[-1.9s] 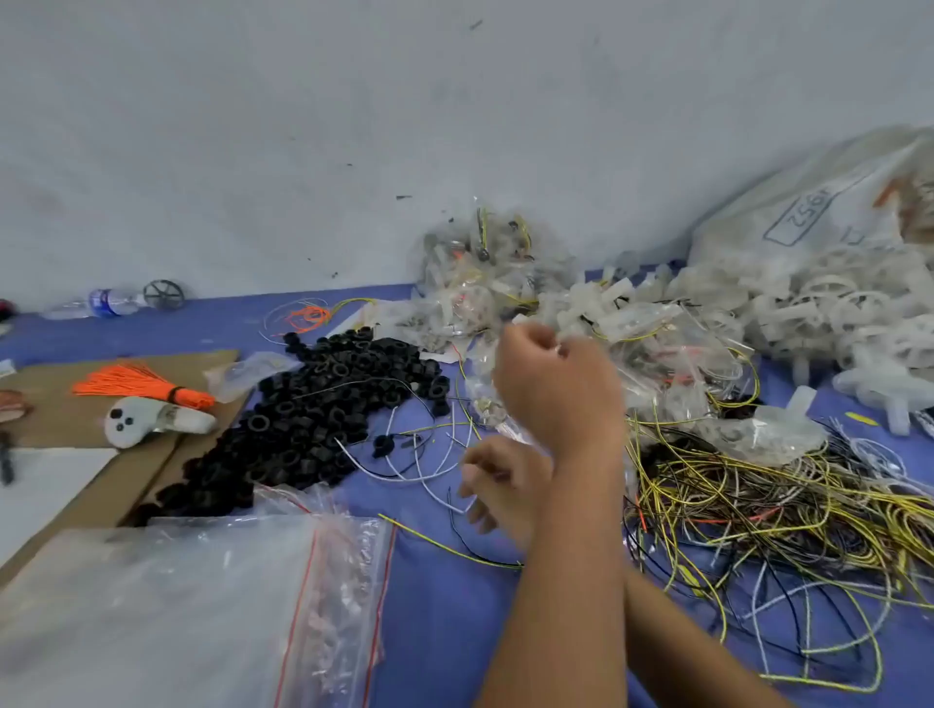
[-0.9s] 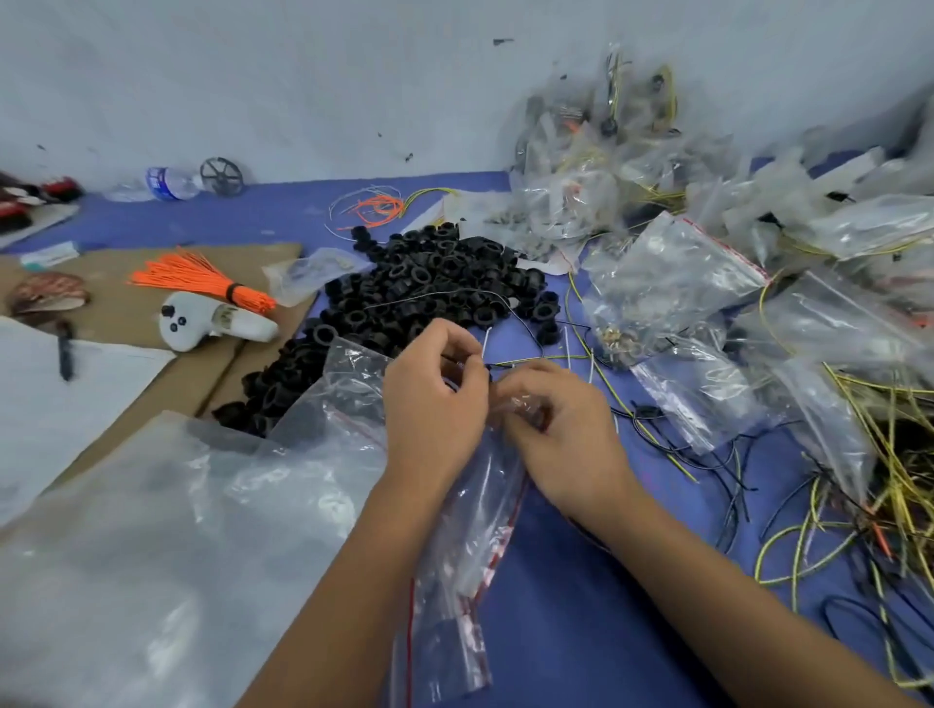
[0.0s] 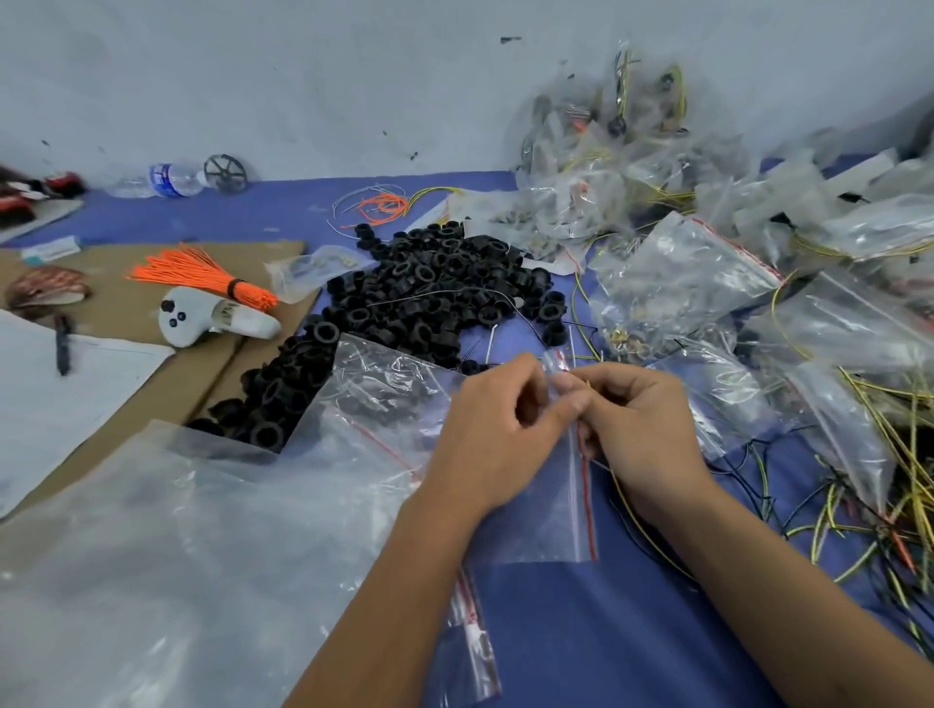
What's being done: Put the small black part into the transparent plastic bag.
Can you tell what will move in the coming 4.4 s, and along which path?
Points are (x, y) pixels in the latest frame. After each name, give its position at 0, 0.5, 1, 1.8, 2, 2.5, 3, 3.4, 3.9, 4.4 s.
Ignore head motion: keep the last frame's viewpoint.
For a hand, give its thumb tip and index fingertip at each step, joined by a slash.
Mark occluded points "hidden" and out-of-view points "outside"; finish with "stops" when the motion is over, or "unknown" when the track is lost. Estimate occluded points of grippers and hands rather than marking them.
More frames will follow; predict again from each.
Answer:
transparent zip bag with red seal: (460, 453) (459, 455) (436, 451) (445, 425) (466, 426) (488, 434) (496, 440) (510, 422) (480, 413) (485, 415)
left hand: (586, 388)/(540, 406) (576, 424)/(539, 422) (543, 388)/(546, 399) (515, 348)/(497, 385) (526, 348)/(504, 384) (507, 333)/(523, 384) (501, 331)/(514, 385) (452, 321)/(474, 375) (535, 343)/(520, 399) (488, 338)/(488, 403)
right hand: (558, 374)/(553, 391) (569, 383)/(551, 389) (530, 387)/(544, 411) (544, 388)/(536, 388) (545, 403)/(549, 406) (562, 411)/(522, 395) (560, 346)/(570, 421) (598, 370)/(595, 389) (562, 427)/(534, 365) (590, 411)/(570, 374)

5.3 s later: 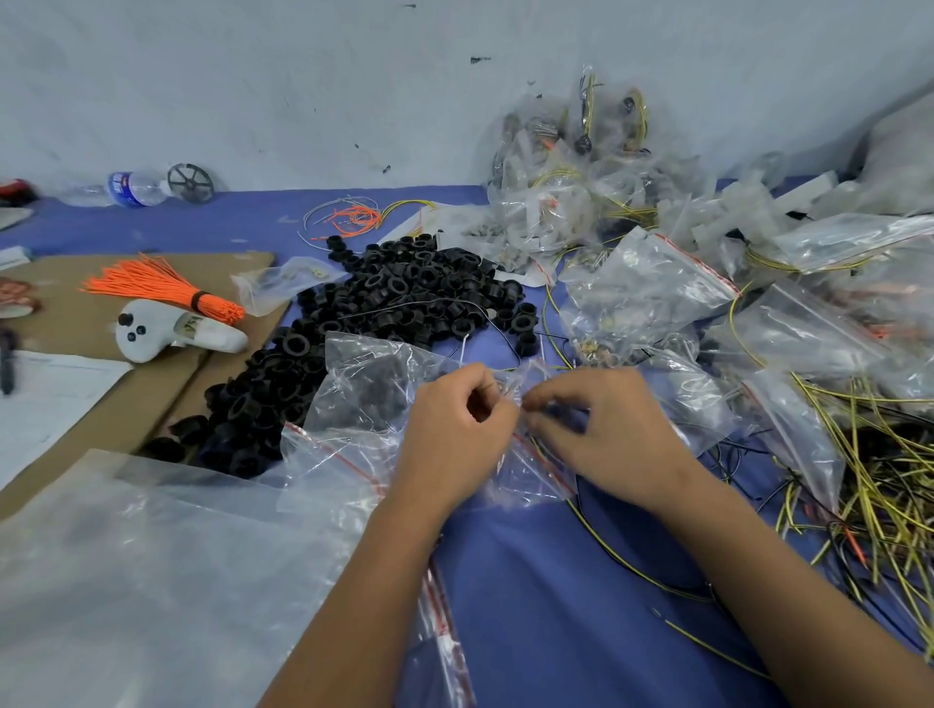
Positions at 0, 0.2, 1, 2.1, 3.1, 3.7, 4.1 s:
transparent zip bag with red seal: (430, 416) (436, 418) (427, 407) (448, 394) (450, 408) (426, 409) (463, 415)
small black ring part: (525, 345) (524, 343) (551, 416) hidden (459, 460) (456, 457) (488, 462)
left hand: (503, 404)/(491, 417) (498, 401)/(491, 418) (503, 381)/(485, 404) (567, 371)/(559, 390) (563, 366)/(556, 389) (537, 361)/(537, 388) (598, 374)/(597, 395)
right hand: (529, 415)/(525, 413) (552, 344)/(530, 332) (548, 401)/(540, 417) (544, 424)/(531, 442) (594, 341)/(526, 374) (661, 390)/(650, 396) (618, 387)/(619, 401)

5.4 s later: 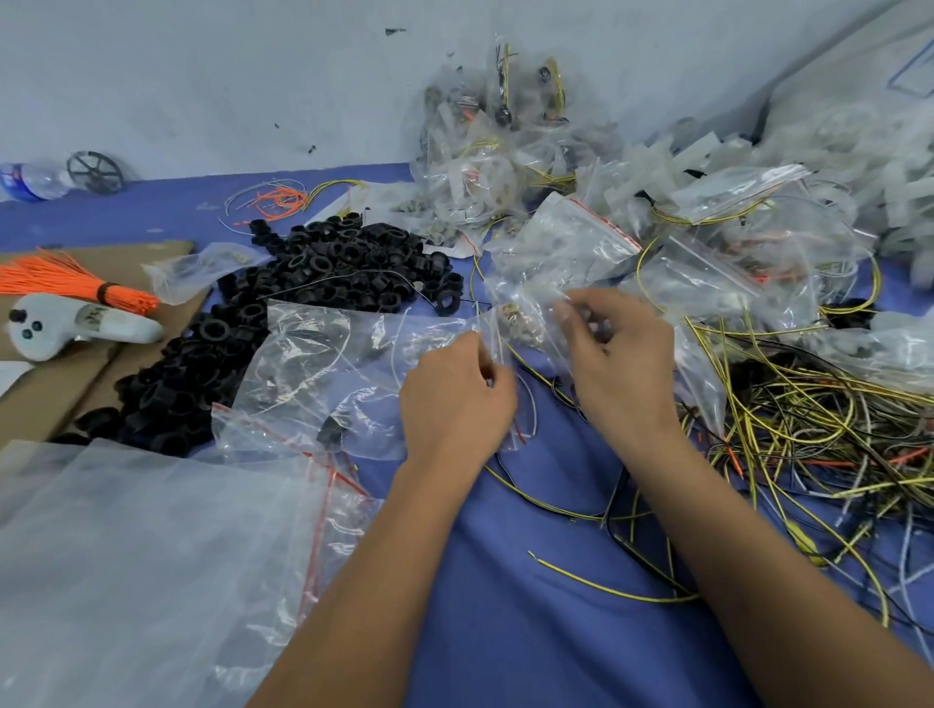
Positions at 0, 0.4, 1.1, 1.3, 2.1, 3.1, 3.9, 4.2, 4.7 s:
transparent zip bag with red seal: (365, 380) (367, 377) (357, 376) (381, 371) (417, 346) (438, 365) (463, 365) (460, 364) (438, 378)
small black ring part: (333, 431) (339, 427) (341, 429) (354, 418) (370, 394) (376, 400) (393, 424) (382, 422) (389, 415)
small clear packet of metal parts: (552, 333) (541, 381) (537, 328) (527, 297) hidden (399, 357) (386, 379) (392, 377) (400, 375)
left hand: (493, 361)/(484, 374) (475, 349)/(476, 367) (455, 340)/(459, 361) (493, 342)/(490, 361) (532, 336)/(521, 355) (531, 335)/(527, 358) (479, 340)/(478, 351) (475, 348)/(447, 331) (495, 308)/(504, 315)
right hand: (563, 302)/(549, 312) (545, 319)/(541, 332) (549, 312)/(554, 318) (542, 315)/(545, 291) (529, 363)/(526, 376) (516, 325)/(494, 358) (567, 282)/(457, 323) (567, 278)/(489, 319) (515, 358)/(516, 386)

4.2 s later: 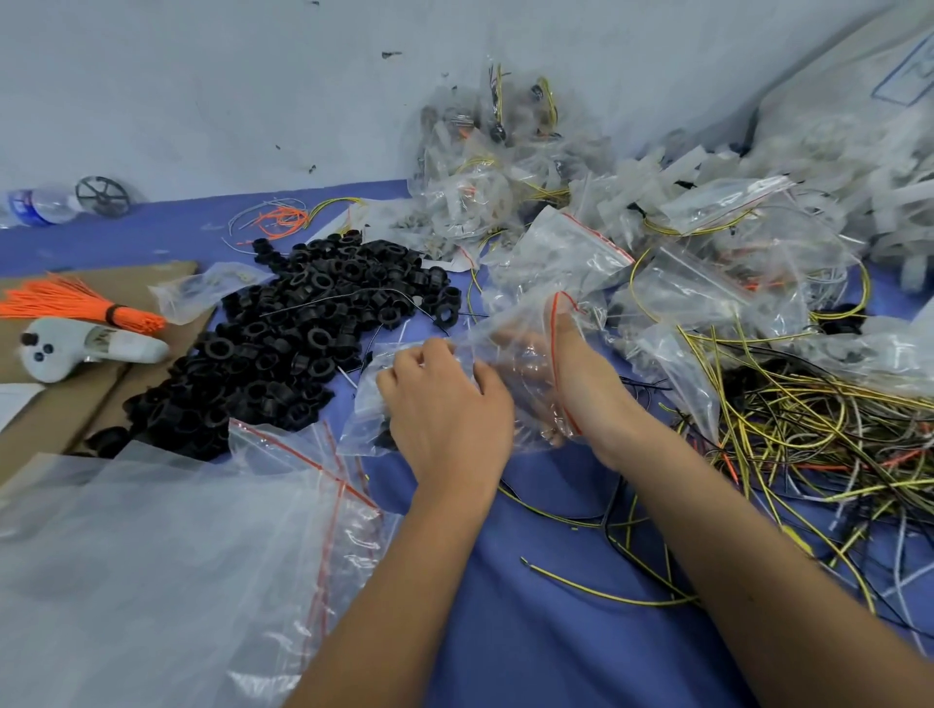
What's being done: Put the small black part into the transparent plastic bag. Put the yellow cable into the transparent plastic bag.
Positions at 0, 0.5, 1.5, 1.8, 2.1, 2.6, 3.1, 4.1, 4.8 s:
transparent zip bag with red seal: (460, 377) (438, 391) (460, 385) stops
coiled yellow cable: hidden hidden hidden hidden hidden outside (887, 302) (615, 293) (643, 283)
left hand: (474, 360)/(446, 345) (493, 322)/(501, 328) (900, 430)/(862, 418) outside outside outside (836, 317)/(865, 330) (558, 310)/(576, 337) (525, 335)/(517, 354)
right hand: (561, 292)/(487, 332) (513, 370)/(515, 397) (897, 360)/(905, 378) outside outside outside (904, 247)/(895, 238) (631, 298)/(625, 305) (656, 292)/(655, 303)

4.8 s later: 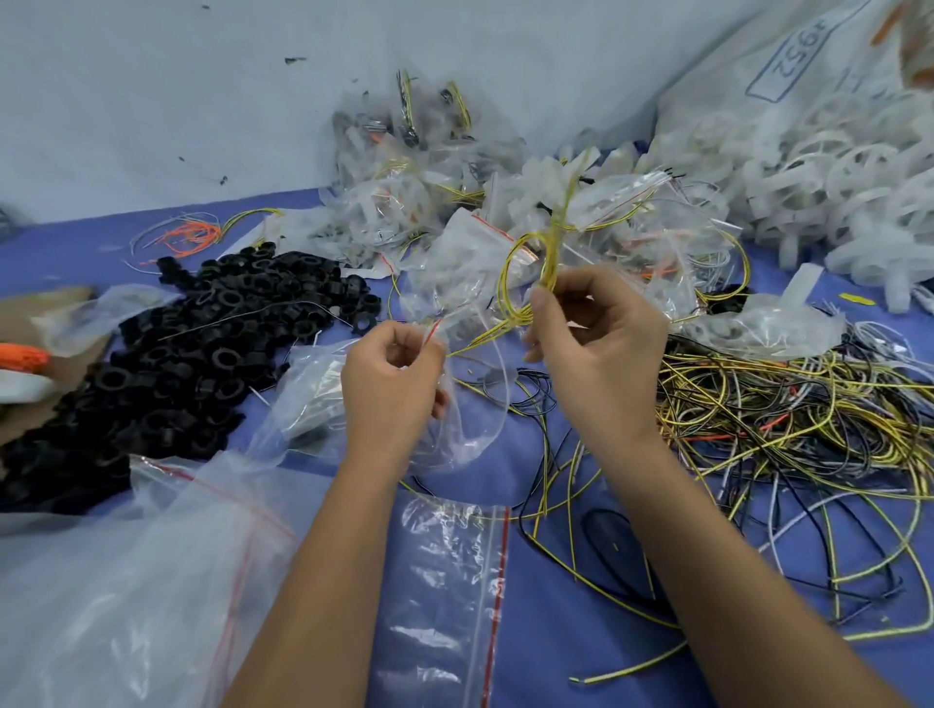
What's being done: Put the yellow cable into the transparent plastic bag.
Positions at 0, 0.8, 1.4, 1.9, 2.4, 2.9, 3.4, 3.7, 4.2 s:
transparent zip bag with red seal: (379, 401) (377, 398) (359, 399) (391, 397) (394, 382) (396, 396) (403, 389) (402, 391) (398, 395)
small clear packet of metal parts: (314, 401) (314, 401) (314, 401) (340, 403) (343, 392) (337, 399) (343, 394) (340, 393) (344, 400)
coiled yellow cable: (528, 280) (511, 283) (470, 373) hidden hidden hidden (404, 337) (390, 403) hidden
left hand: (433, 338)/(426, 358) (450, 336)/(436, 356) (428, 325)/(415, 331) (502, 334)/(499, 333) (477, 341)/(467, 329) (493, 334)/(491, 336) (504, 338)/(501, 337) (496, 332)/(493, 335) (438, 343)/(454, 353)
right hand: (542, 288)/(541, 299) (531, 298)/(531, 311) (481, 366)/(481, 356) (491, 397)/(457, 391) (469, 350)/(451, 362) (482, 388)/(461, 405) (469, 364)/(454, 373) (456, 378)/(441, 381) (454, 342)/(446, 381)

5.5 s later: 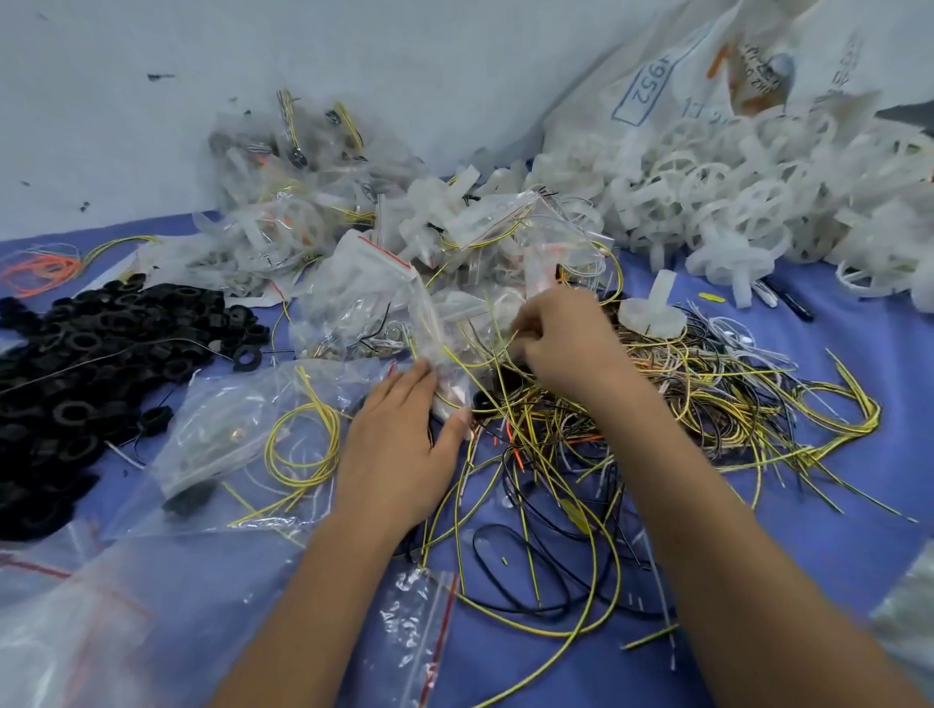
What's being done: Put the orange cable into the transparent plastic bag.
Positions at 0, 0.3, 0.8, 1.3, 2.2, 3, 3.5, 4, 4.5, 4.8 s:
transparent zip bag with red seal: (263, 450) (263, 450) (268, 444) (268, 443) (224, 457) (215, 460) (214, 462) (210, 461) (210, 462) (199, 465)
coiled yellow cable: (301, 450) (301, 450) (296, 450) (294, 442) (241, 456) (227, 459) stops
folded yellow cable bundle: hidden hidden hidden hidden (442, 317) (446, 316) (499, 264) (471, 261) (459, 296) (441, 328)
small clear zip bag: (438, 350) (438, 350) (438, 350) (438, 350) (409, 371) stops
crumpled clear parts bag: (504, 321) (520, 321) (541, 321) (544, 319) (534, 380) stops
left hand: (463, 405)/(436, 364) (465, 400)/(436, 373) (405, 367)/(409, 381) (406, 370)/(410, 384) (350, 397)/(341, 399) (338, 407)/(326, 387) (342, 411)/(321, 389) (342, 409)/(323, 387) (347, 399)/(328, 380) (363, 359)/(362, 359)
right hand: (523, 345)/(510, 340) (504, 347)/(479, 347) (560, 278)/(574, 222) (555, 262)/(566, 255) (442, 335)/(468, 348) (457, 326)/(469, 328) (520, 237)/(536, 266) (493, 254)/(496, 268) (479, 271)/(471, 284) (438, 286)/(430, 298)

